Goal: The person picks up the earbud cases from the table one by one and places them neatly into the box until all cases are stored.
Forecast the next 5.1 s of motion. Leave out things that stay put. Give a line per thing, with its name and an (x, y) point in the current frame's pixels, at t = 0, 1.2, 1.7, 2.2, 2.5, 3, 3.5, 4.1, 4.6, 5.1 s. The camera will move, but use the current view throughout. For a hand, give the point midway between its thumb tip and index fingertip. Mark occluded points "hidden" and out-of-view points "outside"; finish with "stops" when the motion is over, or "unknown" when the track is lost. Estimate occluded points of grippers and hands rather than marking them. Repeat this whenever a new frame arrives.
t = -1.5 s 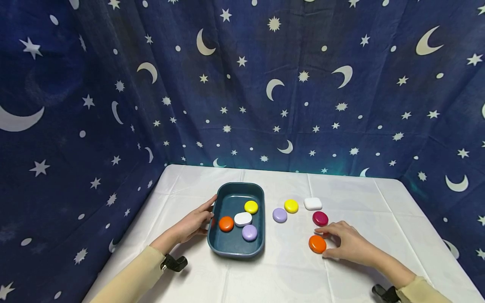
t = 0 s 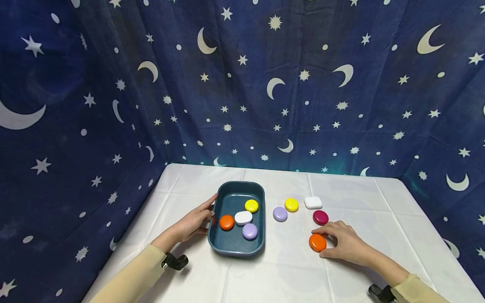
round orange earbud case: (318, 242) (261, 203) (246, 201) (240, 202) (235, 205) stops
right hand: (318, 247) (261, 206) (247, 204) (241, 205) (242, 202) (251, 197) (273, 192) (303, 198) (319, 209) (325, 216)

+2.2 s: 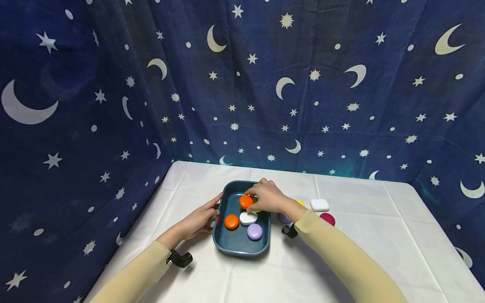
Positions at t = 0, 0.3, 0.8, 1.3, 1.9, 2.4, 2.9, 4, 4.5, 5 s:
right hand: (247, 205) (248, 202) (257, 198) (279, 193) (310, 200) (327, 211) (332, 219) (331, 223) stops

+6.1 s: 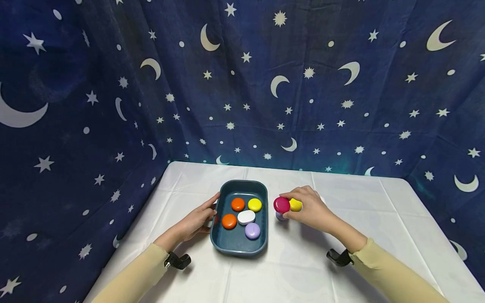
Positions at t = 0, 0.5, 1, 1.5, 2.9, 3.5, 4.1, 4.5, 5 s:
round magenta earbud case: (282, 205) (256, 213) (241, 225) (239, 235) stops
right hand: (284, 208) (258, 216) (243, 229) (244, 223) (306, 200) (321, 200) (319, 202) stops

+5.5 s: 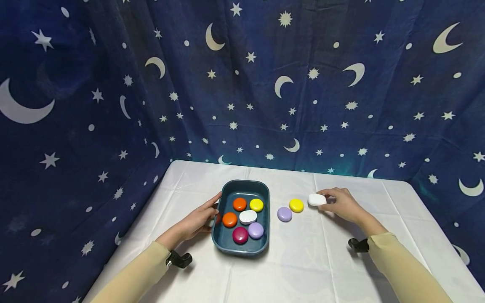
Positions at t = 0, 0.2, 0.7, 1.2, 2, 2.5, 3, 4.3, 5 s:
white rectangular earbud case: (317, 199) (311, 194) (274, 196) (246, 214) (227, 238) stops
right hand: (320, 201) (314, 196) (279, 198) (249, 215) (235, 220) (250, 208) (270, 195) (300, 201) (300, 207)

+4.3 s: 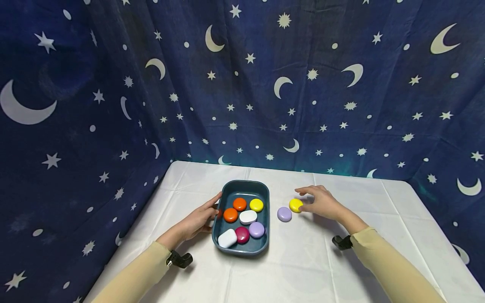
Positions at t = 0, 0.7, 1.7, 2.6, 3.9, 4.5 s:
round yellow earbud case: (296, 205) (296, 205) (296, 205) (264, 199) (230, 224) (230, 224)
right hand: (299, 201) (299, 207) (298, 207) (265, 200) (248, 205) (269, 195)

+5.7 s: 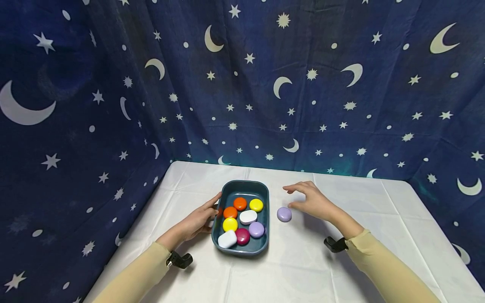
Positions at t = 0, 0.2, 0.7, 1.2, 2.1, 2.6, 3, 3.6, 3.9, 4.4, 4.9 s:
round lavender earbud case: (284, 214) (284, 214) (284, 214) (284, 214) (283, 214) (283, 214) (284, 203) (279, 193) (270, 193) (259, 195) (250, 197)
right hand: (288, 198) (290, 199) (293, 205) (290, 215) (285, 215) (286, 215) (286, 205) (281, 195) (272, 194) (260, 197) (252, 199)

